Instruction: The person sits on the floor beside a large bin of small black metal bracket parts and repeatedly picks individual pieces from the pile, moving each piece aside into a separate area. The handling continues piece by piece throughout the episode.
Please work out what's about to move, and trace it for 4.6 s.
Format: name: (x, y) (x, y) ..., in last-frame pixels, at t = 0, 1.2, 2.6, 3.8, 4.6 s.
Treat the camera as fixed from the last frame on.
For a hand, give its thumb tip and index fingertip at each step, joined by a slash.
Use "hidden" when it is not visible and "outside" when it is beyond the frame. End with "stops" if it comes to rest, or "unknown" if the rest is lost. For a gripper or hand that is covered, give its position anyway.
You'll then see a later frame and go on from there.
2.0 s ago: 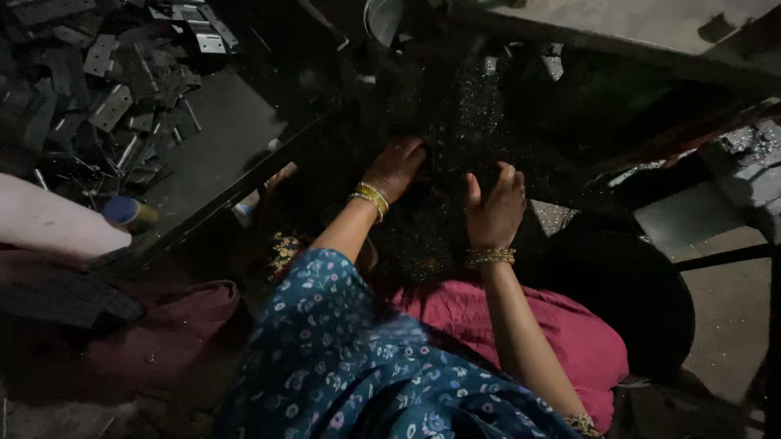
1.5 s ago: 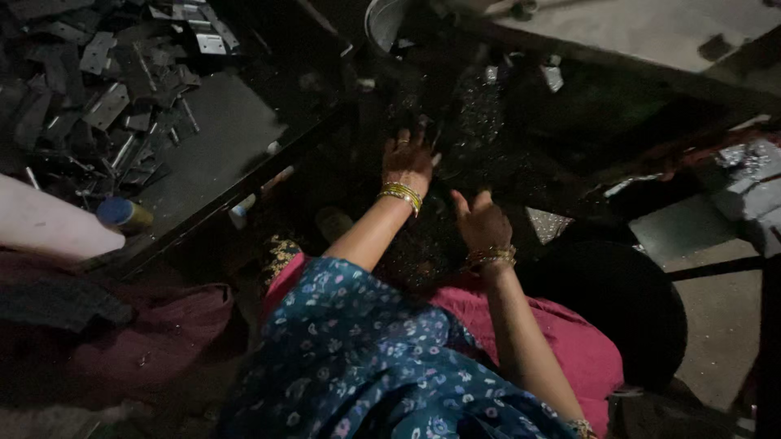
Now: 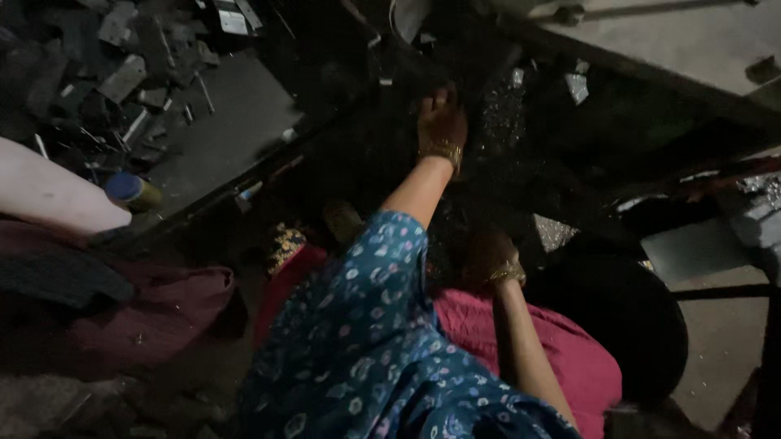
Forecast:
dark metal hinge: hidden hidden (209, 98) (443, 106) (444, 114)
left hand: (455, 121)/(454, 111) (464, 114)/(461, 110) (231, 127)/(236, 105) (455, 115)/(455, 91) (444, 143)/(452, 108)
right hand: (460, 246)/(463, 233) (455, 252)/(466, 242) (480, 212)/(510, 212) (463, 245)/(490, 224) (452, 244)/(471, 242)

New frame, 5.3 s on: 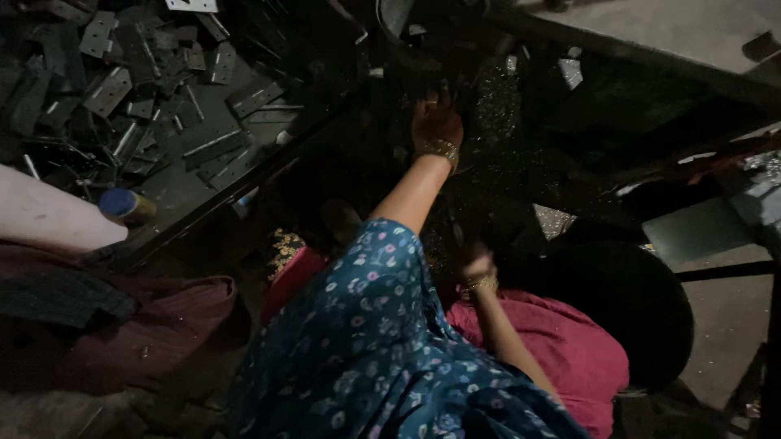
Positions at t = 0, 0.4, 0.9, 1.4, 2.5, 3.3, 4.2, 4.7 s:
left hand: (447, 120)/(445, 110) (450, 110)/(448, 94) (438, 153)/(433, 130) (461, 127)/(451, 125) (451, 121)/(445, 116) (449, 105)/(458, 84) (451, 98)/(450, 79) (449, 89)/(443, 58)
right hand: (462, 245)/(469, 235) (458, 242)/(474, 233) (477, 197)/(511, 186) (472, 194)/(506, 194) (455, 237)/(470, 229) (460, 237)/(468, 229) (458, 246)/(464, 244) (464, 233)/(470, 218)

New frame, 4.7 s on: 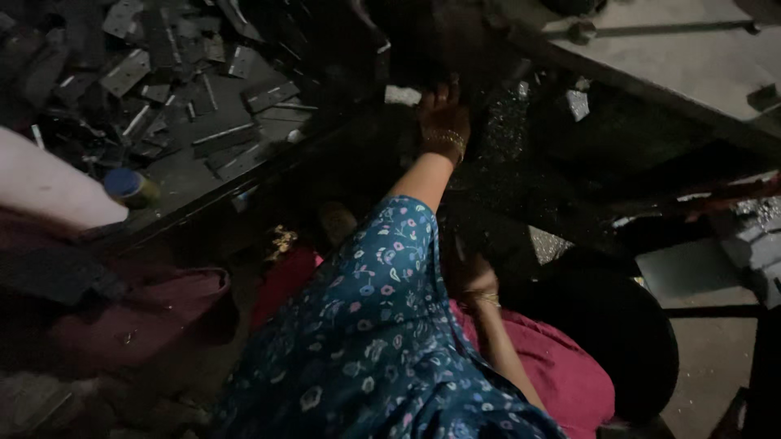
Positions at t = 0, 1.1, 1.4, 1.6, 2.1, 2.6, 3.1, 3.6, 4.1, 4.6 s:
dark metal hinge: hidden (246, 61) (268, 94) (311, 80) (446, 130) (445, 125) (447, 115) (449, 114) hidden hidden
thin metal machine lever: (459, 246) (481, 242) (473, 239) (462, 239) hidden hidden hidden (448, 246) stops
left hand: (458, 107)/(456, 77) (282, 101)/(252, 69) (258, 101)/(245, 90) (306, 97)/(305, 89) (453, 161)/(449, 146) (445, 151)/(449, 142) (451, 140)/(451, 122) (449, 137)/(456, 114) (455, 125)/(461, 102) (450, 125)/(459, 102)
right hand: (460, 249)/(466, 235) (478, 262)/(486, 256) (471, 259)/(476, 263) (461, 259)/(468, 260) (448, 241)/(469, 254) (451, 256)/(462, 244) (456, 259)/(464, 241) (455, 252)/(462, 244) (449, 257)/(458, 253) (442, 261)/(453, 257)

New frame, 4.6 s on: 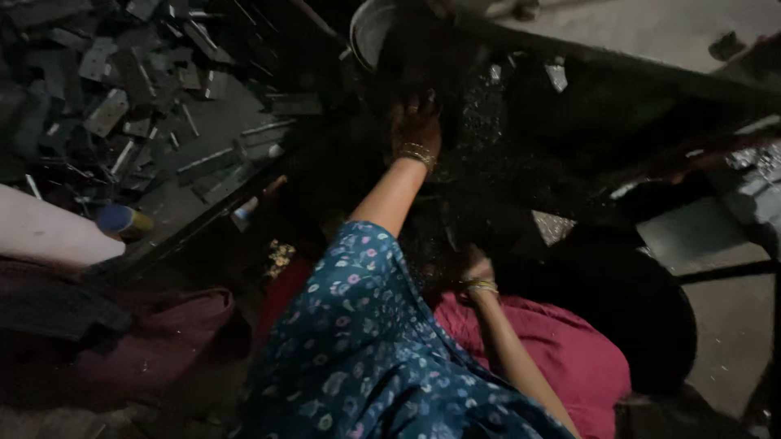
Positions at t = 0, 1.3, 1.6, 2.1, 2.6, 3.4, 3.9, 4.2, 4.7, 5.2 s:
dark metal hinge with holes: (295, 105) (295, 105) (295, 105) (295, 105) (295, 105) (295, 105) (295, 105) (305, 104) (434, 138) (425, 71)
thin metal machine lever: (450, 237) hidden hidden hidden (450, 233) (461, 227) (465, 232) stops
left hand: (435, 119)/(440, 94) (450, 152)/(439, 127) (446, 131)/(439, 112) (435, 137)/(439, 111) (440, 125)/(442, 102) (441, 121)/(440, 98) (382, 124)/(379, 112) (284, 102)/(284, 97) (440, 161)/(443, 139) (450, 109)/(441, 86)
right hand: (446, 255)/(457, 249) (446, 225)/(462, 226) (446, 233)/(469, 238) (446, 246)/(459, 248) (453, 247)/(458, 250) (455, 250)/(460, 252) (463, 249)/(475, 247) (467, 242)/(484, 239) (457, 237)/(471, 231) (462, 239)/(476, 236)

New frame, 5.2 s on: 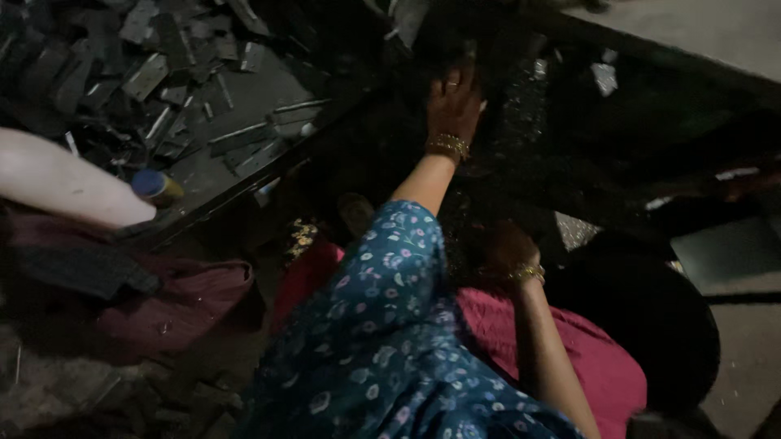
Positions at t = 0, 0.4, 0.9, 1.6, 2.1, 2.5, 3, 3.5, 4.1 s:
dark metal hinge with pin: (299, 112) (309, 112) (309, 106) (467, 116) (466, 110) (465, 107) hidden hidden hidden
thin metal machine lever: (488, 227) (490, 226) (487, 227) hidden hidden (468, 227) (477, 226) (479, 221) hidden
left hand: (485, 101)/(478, 76) (323, 114)/(299, 74) (306, 110)/(297, 86) (475, 143)/(471, 117) (479, 137)/(471, 100) (469, 137)/(468, 102) (471, 113)/(477, 88) (474, 108)/(479, 85) (463, 140)/(461, 112)
right hand: (481, 235)/(496, 233) (486, 234)/(500, 231) (481, 264)/(482, 225) (469, 229)/(492, 239) (471, 240)/(480, 239) (470, 244)/(476, 241) (467, 248)/(476, 244) (467, 248)/(480, 237) (488, 210)/(519, 197)

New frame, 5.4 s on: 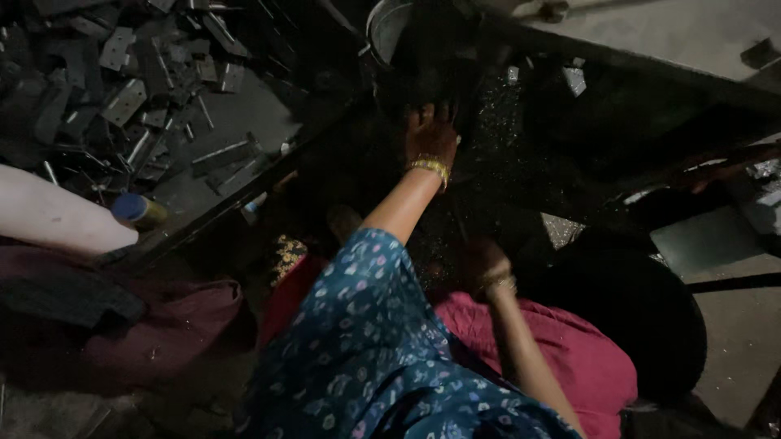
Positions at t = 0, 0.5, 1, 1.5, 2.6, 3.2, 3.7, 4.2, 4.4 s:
dark metal hinge: hidden hidden hidden hidden (294, 114) (446, 127) (443, 120) (441, 114) (446, 111)
left hand: (457, 137)/(455, 106) (455, 123)/(455, 108) (451, 110)/(448, 85) (396, 121)/(397, 106) (281, 108)/(277, 94) (456, 154)/(454, 122) (455, 144)/(455, 115) (447, 133)/(448, 112) (448, 120)/(454, 94)
right hand: (453, 253)/(465, 250) (454, 255)/(461, 251) (458, 249)/(466, 242) (478, 228)/(498, 220) (485, 207)/(515, 204) (465, 222)/(487, 236) (453, 238)/(476, 245) (452, 242)/(476, 242) (451, 244)/(475, 243)

